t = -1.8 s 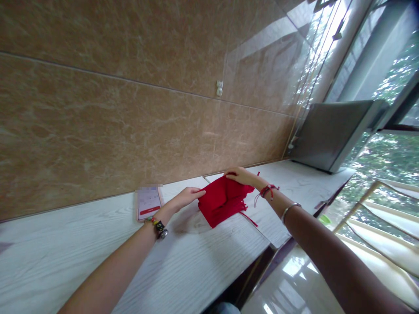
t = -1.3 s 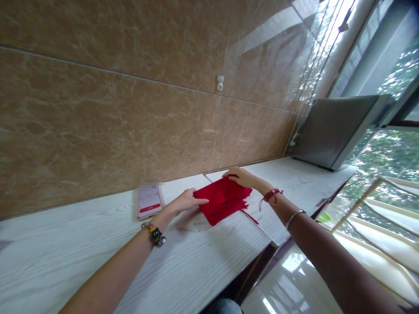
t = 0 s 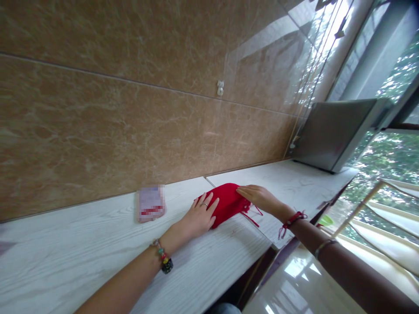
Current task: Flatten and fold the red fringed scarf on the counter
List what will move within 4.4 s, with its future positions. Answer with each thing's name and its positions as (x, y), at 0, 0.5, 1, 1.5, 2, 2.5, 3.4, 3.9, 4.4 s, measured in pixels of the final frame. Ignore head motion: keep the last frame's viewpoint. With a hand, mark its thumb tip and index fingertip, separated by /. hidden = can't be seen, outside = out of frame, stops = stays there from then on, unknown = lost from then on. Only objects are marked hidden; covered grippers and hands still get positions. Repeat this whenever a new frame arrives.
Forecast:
red fringed scarf: (225, 201) (226, 200) (223, 206) (217, 211) (117, 253) (51, 280) (25, 291) outside (43, 279)
left hand: (215, 218)/(218, 200) (222, 212)/(219, 201) (228, 216)/(218, 193) (213, 230)/(211, 202) (93, 291)/(112, 237) outside/(32, 260) outside/(23, 269) outside (35, 312)/(78, 237)
right hand: (244, 195)/(235, 192) (252, 196)/(235, 191) (223, 195)/(216, 192) (217, 200)/(212, 196) (119, 241)/(126, 222) (46, 267)/(66, 241) (90, 213)/(82, 218) (38, 248)/(25, 233) (87, 291)/(78, 281)

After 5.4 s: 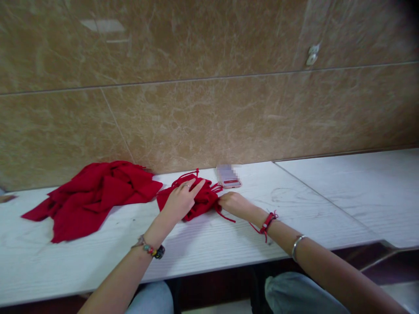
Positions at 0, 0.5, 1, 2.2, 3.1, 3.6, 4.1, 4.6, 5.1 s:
red fringed scarf: (195, 199) (201, 193) (200, 194) (197, 210) (196, 212) (187, 215) (197, 214) (202, 210) (198, 211)
left hand: (188, 197)/(202, 181) (202, 195)/(215, 181) (203, 200)/(212, 178) (169, 214)/(194, 203) (169, 215)/(190, 204) (155, 212)/(180, 203) (166, 218)/(185, 205) (209, 221)/(214, 216) (220, 215)/(225, 215)
right hand: (222, 205)/(222, 208) (229, 203)/(228, 206) (228, 202)/(230, 203) (261, 205)/(260, 205) (226, 220)/(217, 207) (240, 214)/(228, 206) (276, 212)/(262, 200) (245, 216)/(236, 212) (271, 205)/(258, 203)

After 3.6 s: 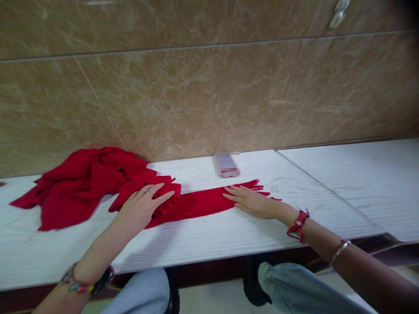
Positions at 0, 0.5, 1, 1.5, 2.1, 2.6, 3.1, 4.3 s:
red fringed scarf: (180, 205) (190, 204) (196, 200) (192, 201) (192, 201) (191, 202) stops
left hand: (146, 202)/(173, 193) (157, 208)/(178, 195) (203, 212)/(209, 207) (215, 205)/(220, 205) (224, 212)/(227, 213) (221, 206)/(223, 193) (220, 207)/(219, 192) (220, 231)/(223, 211)
right hand: (236, 204)/(224, 196) (274, 203)/(261, 190) (241, 207)/(232, 202) (269, 195)/(256, 193) (281, 200)/(265, 199) (240, 202)/(234, 188) (276, 184)/(272, 172) (233, 206)/(226, 190)

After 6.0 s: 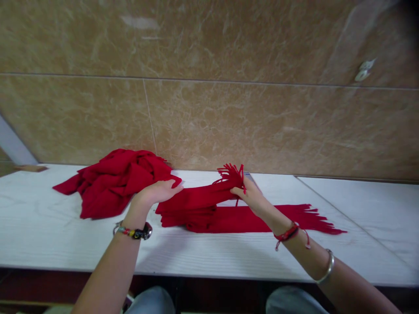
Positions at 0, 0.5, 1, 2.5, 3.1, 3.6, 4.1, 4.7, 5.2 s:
red fringed scarf: (206, 209) (227, 210) (239, 211) (223, 212) (222, 213) (223, 212) (224, 212) (224, 212) (220, 211)
right hand: (232, 190)/(227, 173) (286, 195)/(284, 176) (313, 202)/(310, 182) (323, 212)/(303, 197) (334, 213)/(330, 217) (310, 220)/(305, 225) (315, 216)/(309, 218) (293, 224)/(281, 210) (279, 213)/(271, 204)

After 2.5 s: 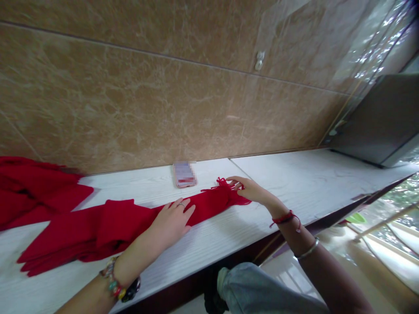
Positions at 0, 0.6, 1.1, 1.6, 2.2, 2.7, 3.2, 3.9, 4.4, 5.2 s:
left hand: (187, 225)/(195, 208) (189, 223)/(199, 217) (185, 220)/(190, 220) (183, 215)/(189, 216) (196, 223)/(194, 214) (187, 216)/(189, 203) (173, 205)/(171, 204) (170, 197)/(171, 193) (170, 200)/(172, 194) (205, 211)/(204, 201)
right hand: (239, 191)/(225, 181) (247, 189)/(246, 193) (230, 201)/(227, 206) (231, 197)/(229, 200) (215, 210)/(207, 199) (207, 202)/(201, 195) (217, 193)/(216, 192) (223, 185)/(222, 186) (222, 188)/(221, 188) (230, 187)/(224, 188)

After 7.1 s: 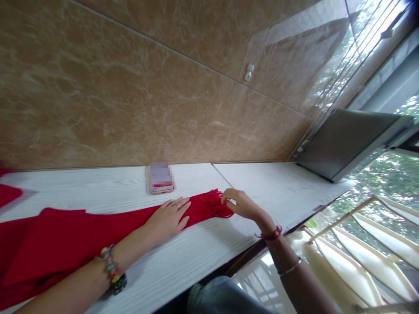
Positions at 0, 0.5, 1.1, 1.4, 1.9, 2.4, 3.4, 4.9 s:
left hand: (187, 217)/(191, 204) (188, 217)/(191, 204) (188, 217)/(191, 203) (187, 217)/(190, 203) (188, 217)/(191, 203) (188, 217)/(191, 204) (188, 217)/(191, 204) (127, 249)/(131, 221)
right hand: (227, 201)/(221, 207) (235, 205)/(232, 213) (243, 205)/(233, 210) (218, 205)/(209, 210) (226, 202)/(214, 203) (232, 197)/(224, 200) (215, 214)/(209, 191) (205, 204)/(200, 193)

